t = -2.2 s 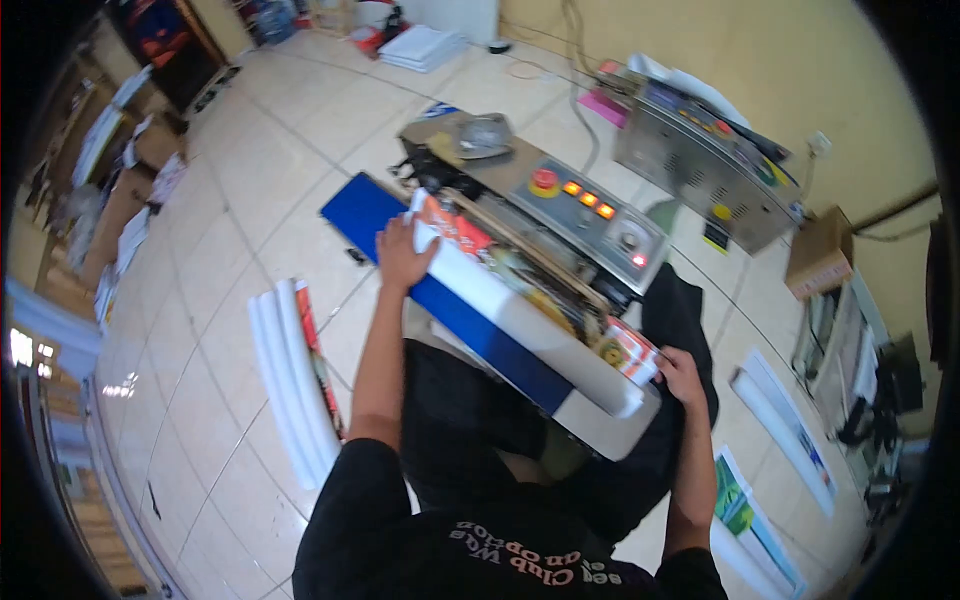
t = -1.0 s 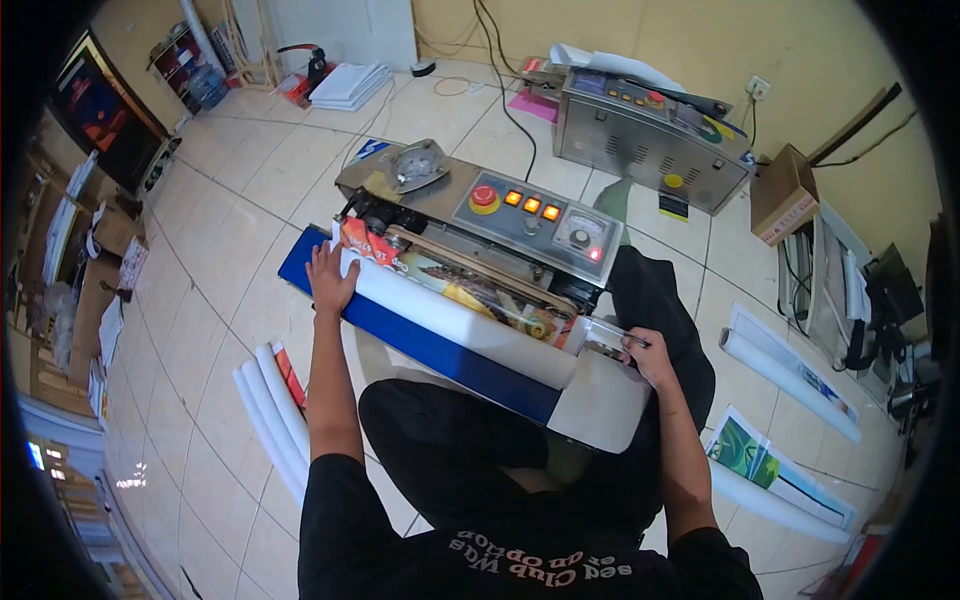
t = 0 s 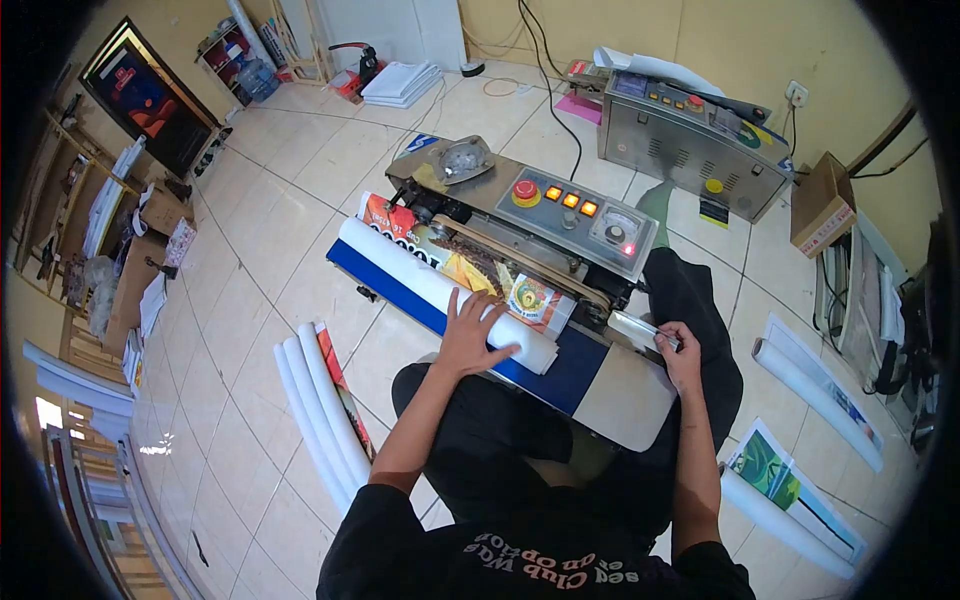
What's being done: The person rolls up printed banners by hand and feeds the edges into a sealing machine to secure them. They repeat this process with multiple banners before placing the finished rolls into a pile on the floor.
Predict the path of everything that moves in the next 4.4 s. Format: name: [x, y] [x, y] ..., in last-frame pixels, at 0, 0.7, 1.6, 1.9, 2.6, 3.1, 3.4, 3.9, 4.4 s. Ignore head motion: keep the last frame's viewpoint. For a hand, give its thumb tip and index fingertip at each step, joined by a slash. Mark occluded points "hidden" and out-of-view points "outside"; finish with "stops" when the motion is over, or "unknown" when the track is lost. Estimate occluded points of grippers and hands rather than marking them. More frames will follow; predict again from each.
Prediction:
rolled banner with orange-red food print: [449, 286] [424, 268] [396, 252] [389, 249] [376, 236] [366, 232] [359, 228] [350, 221] [346, 229]
left hand: [516, 348]/[506, 307] [522, 333]/[509, 312] [475, 320]/[461, 281] [466, 308]/[423, 284] [445, 288]/[411, 263] [428, 278]/[393, 257] [420, 273]/[387, 252] [403, 268]/[376, 247] [357, 273]/[336, 263]

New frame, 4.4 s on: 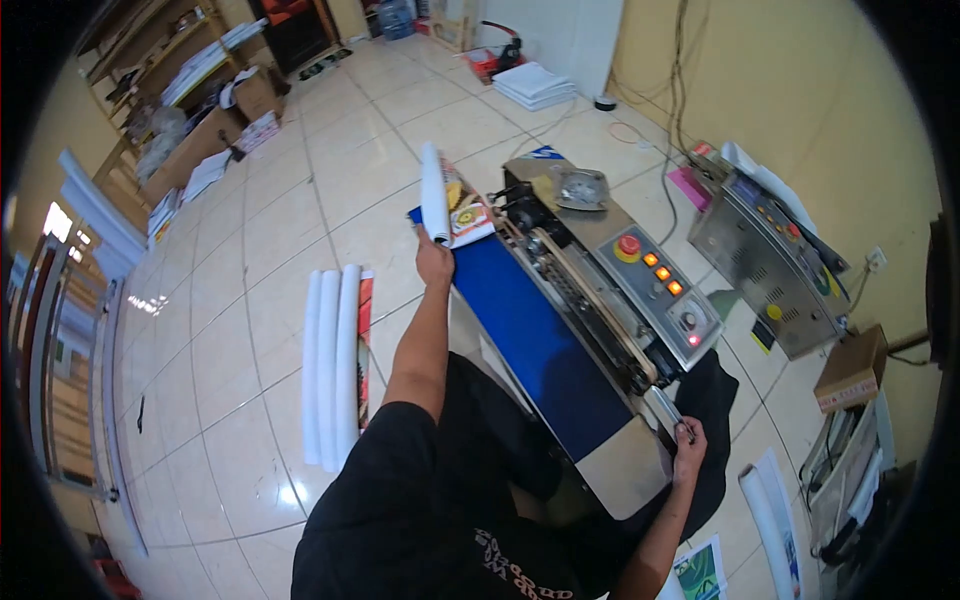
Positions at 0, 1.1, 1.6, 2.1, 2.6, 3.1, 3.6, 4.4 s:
rolled banner with orange-red food print: [442, 198] [378, 394] [393, 380] stops
long rolled banner with person in blue shirt: [774, 528] [774, 528] [785, 545] [781, 546] [704, 556] [677, 544] [692, 538] [690, 540]
left hand: [435, 244]/[418, 225] [362, 481]/[358, 464] [468, 409]/[462, 382] [677, 504]/[675, 511] [658, 482]/[651, 479] [641, 425]/[633, 427] [668, 408]/[669, 404] [660, 425]/[659, 421]
right hand: [679, 424]/[679, 422] [685, 447]/[695, 437] [754, 506]/[774, 484] [748, 535]/[770, 523] [702, 582]/[719, 561] [657, 595]/[681, 574] [678, 450]/[696, 432] [670, 444]/[670, 439]

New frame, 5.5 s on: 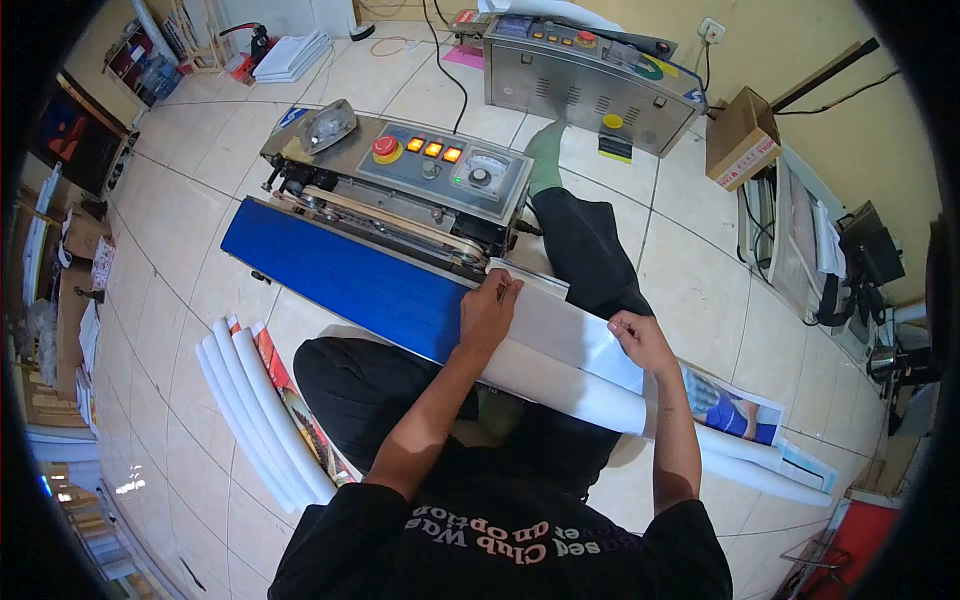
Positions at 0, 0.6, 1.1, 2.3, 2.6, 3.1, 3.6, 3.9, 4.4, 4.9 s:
long rolled banner with person in blue shirt: [622, 387] [602, 368] [582, 360] [568, 354] [564, 350] [535, 341] [547, 341] [534, 343] [525, 334] [475, 326]
left hand: [517, 283]/[508, 279] [473, 269]/[451, 273] [450, 262]/[425, 267] [501, 320]/[493, 318] [466, 303]/[457, 290] [416, 278]/[375, 248] [397, 272]/[359, 241] [384, 268]/[347, 239] [366, 259]/[332, 231] [349, 251]/[313, 226]
right hand: [611, 326]/[614, 330] [580, 300]/[580, 292] [556, 288]/[559, 271] [606, 310]/[607, 305] [630, 321]/[630, 314] [615, 315]/[615, 318] [643, 332]/[639, 321] [633, 322]/[632, 324] [649, 330]/[644, 325] [631, 319]/[632, 324]

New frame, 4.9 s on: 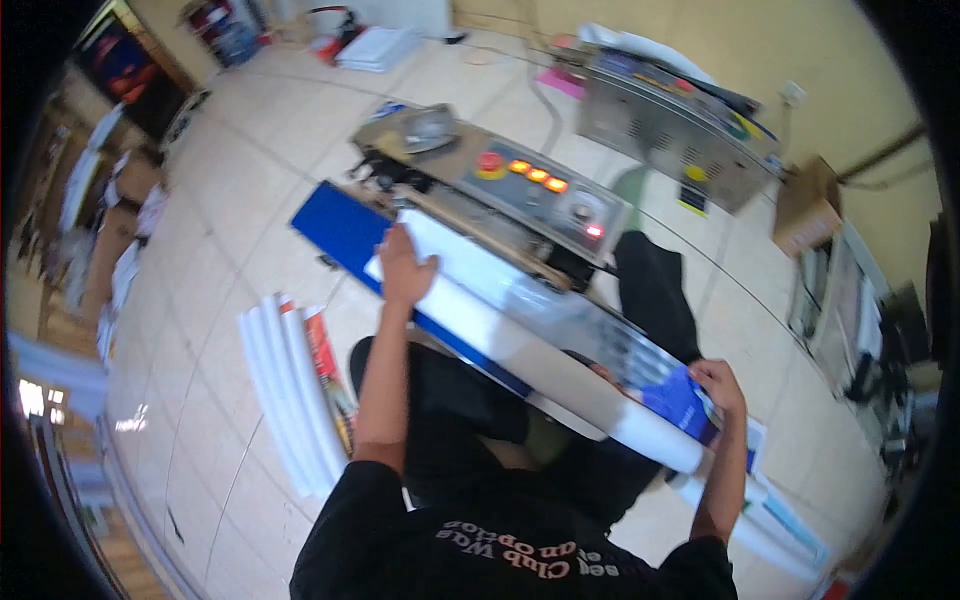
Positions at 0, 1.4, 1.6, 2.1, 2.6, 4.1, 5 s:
long rolled banner with person in blue shirt: [547, 357] [533, 345] [531, 343] [508, 332] [534, 338] [524, 337] [510, 327]
left hand: [432, 258]/[398, 226] [385, 230]/[363, 202] [381, 228]/[358, 200] [367, 218]/[346, 197] [524, 353]/[531, 331] [594, 402]/[591, 373] [558, 376]/[555, 350]
right hand: [689, 374]/[689, 378] [642, 344]/[644, 348] [635, 343]/[644, 352] [615, 324]/[637, 345] [650, 355]/[650, 352] [699, 385]/[696, 380] [701, 381]/[695, 383]

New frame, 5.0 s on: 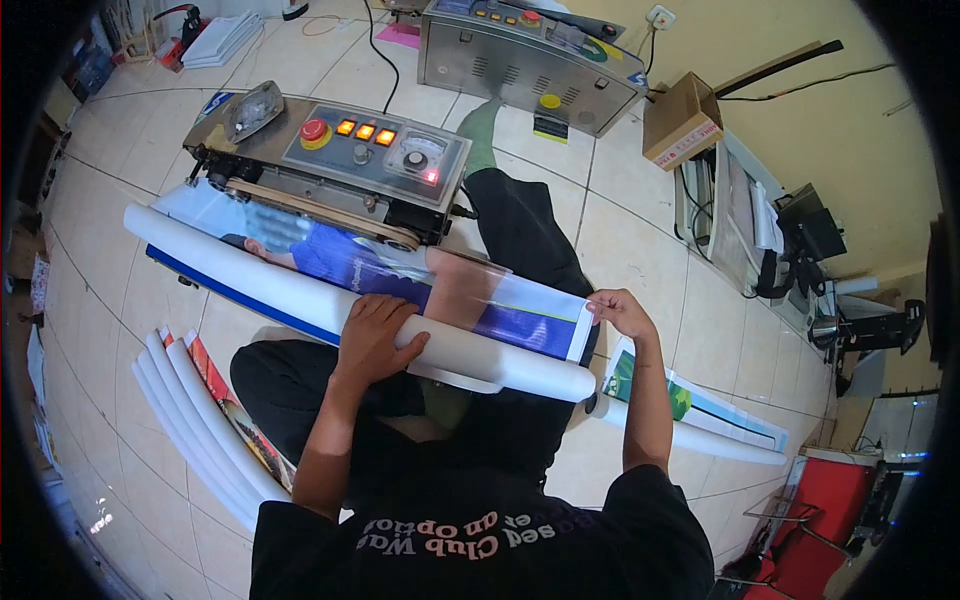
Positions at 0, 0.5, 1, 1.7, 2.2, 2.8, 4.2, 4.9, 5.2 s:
long rolled banner with person in blue shirt: [365, 297] [341, 292] [332, 291] [310, 289] [284, 282] [261, 276] [217, 275] [202, 266] [193, 262]
left hand: [424, 336]/[413, 309] [439, 345]/[438, 322] [513, 380]/[513, 347] [503, 381]/[499, 345] [484, 364]/[492, 343] [439, 371]/[443, 342] [364, 358]/[368, 320] [325, 339]/[328, 302] [309, 329]/[314, 292]
right hand: [588, 306]/[582, 308] [569, 298]/[566, 305] [550, 293]/[548, 296] [521, 281]/[520, 286] [497, 275]/[502, 282] [465, 260]/[475, 265] [450, 257]/[467, 258] stops

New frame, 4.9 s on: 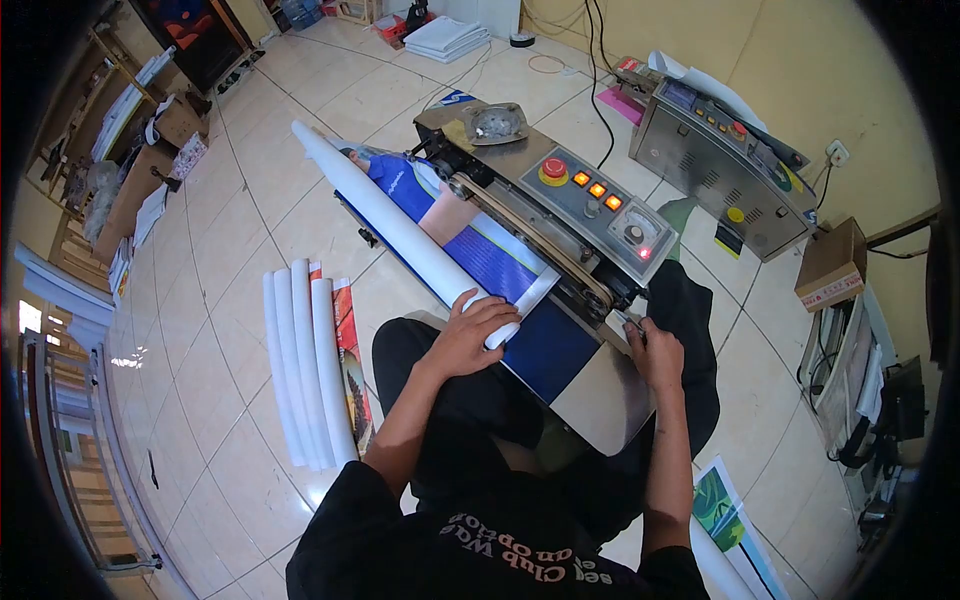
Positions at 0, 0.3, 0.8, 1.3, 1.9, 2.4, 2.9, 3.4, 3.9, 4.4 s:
long rolled banner with person in blue shirt: [413, 235] [405, 227] [396, 218] [388, 211] [378, 197] [370, 189] [361, 182] [351, 176] [334, 164] [252, 175]
left hand: [499, 350]/[518, 321] [488, 335]/[508, 307] [473, 310]/[474, 272] [460, 298]/[427, 263] [445, 277]/[412, 242] [429, 262]/[399, 230] [412, 248]/[384, 217] [402, 229]/[366, 222] [372, 214]/[358, 211] [238, 253]/[229, 237]

